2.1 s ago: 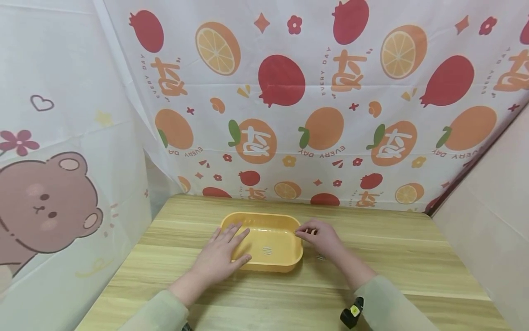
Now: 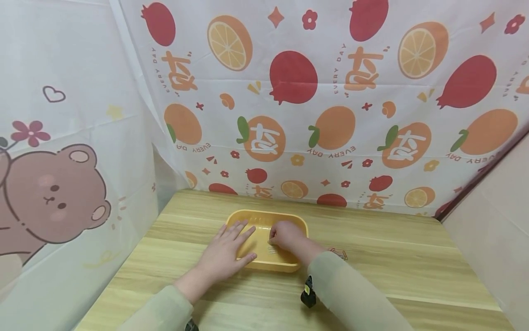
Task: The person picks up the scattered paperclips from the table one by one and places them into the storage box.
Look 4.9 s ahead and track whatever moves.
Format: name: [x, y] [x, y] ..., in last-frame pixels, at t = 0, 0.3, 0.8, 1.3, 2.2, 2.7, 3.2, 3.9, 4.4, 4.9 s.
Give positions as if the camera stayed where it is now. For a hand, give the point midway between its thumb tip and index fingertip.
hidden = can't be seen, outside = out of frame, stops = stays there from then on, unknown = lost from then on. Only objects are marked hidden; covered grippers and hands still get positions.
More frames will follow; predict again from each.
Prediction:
right hand: [256, 244] [256, 244] [256, 242] [254, 241] [275, 229] [300, 239] [321, 250] [326, 253] stops

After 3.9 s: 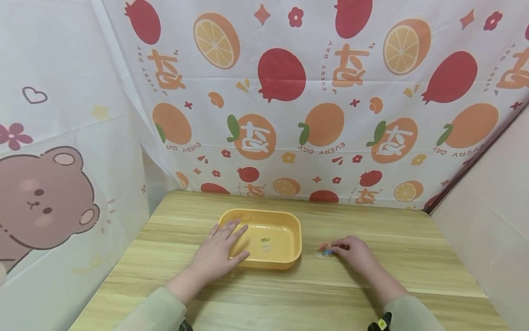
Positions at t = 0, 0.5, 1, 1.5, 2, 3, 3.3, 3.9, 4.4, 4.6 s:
orange-red paperclip: hidden hidden hidden hidden [329, 244] [330, 242] [328, 240] [320, 235] [302, 230] [291, 228]
right hand: [318, 249] [317, 249] [316, 250] [316, 249] [316, 249] [318, 245] [317, 242] [307, 237] [288, 232] [278, 230]

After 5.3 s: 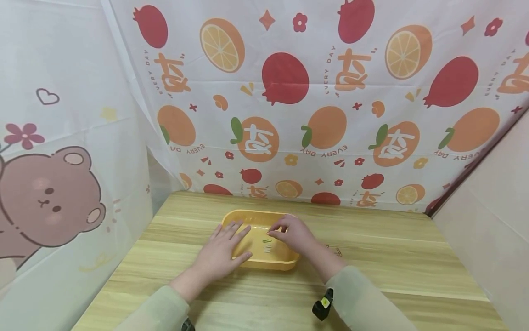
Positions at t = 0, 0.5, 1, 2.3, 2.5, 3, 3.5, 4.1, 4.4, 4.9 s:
orange-red paperclip: [268, 234] [263, 247] [260, 250] stops
right hand: [254, 235] [249, 249] [247, 254] [244, 248] [246, 245] [255, 237] [272, 235] [300, 243] [316, 248] [327, 251]

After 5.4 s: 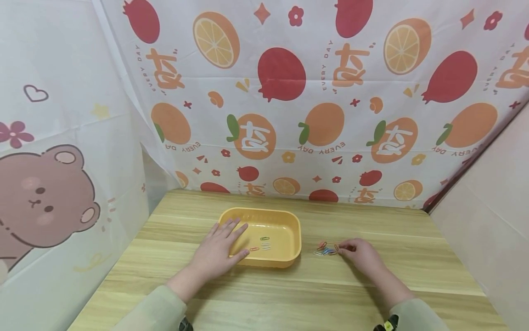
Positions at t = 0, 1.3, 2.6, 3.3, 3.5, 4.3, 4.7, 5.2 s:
right hand: [326, 251] [326, 252] [329, 252] [327, 250] [327, 250] [326, 247] [326, 245] [320, 239]

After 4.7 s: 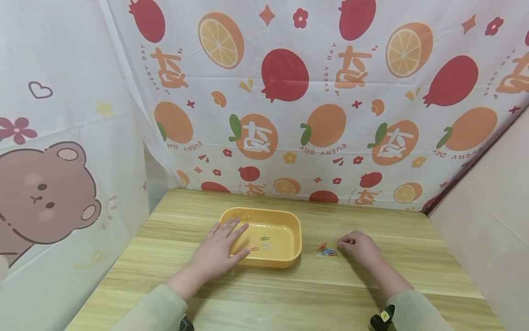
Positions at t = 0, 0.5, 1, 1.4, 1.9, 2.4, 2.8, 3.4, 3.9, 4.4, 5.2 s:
red paperclip: [337, 243] [332, 237] [318, 229] [298, 225] [273, 225] [261, 227] [257, 235] [256, 245] stops
right hand: [326, 245] [320, 240] [305, 232] [285, 228] [261, 227] [247, 230] [244, 238] [244, 248] [242, 246] [243, 242] [258, 229]

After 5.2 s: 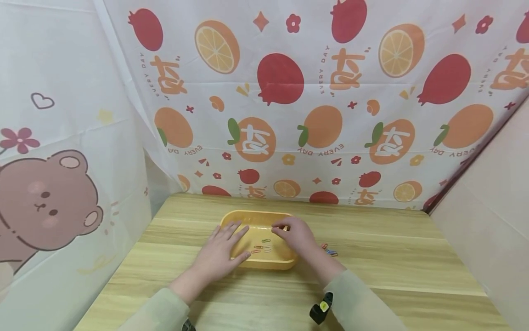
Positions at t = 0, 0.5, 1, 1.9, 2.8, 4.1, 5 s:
pale paperclip: hidden hidden hidden [333, 252] [333, 252] [333, 249] [327, 243]
right hand: [258, 230] [286, 232] [312, 247] [320, 253] [319, 253] [320, 251] [315, 243]

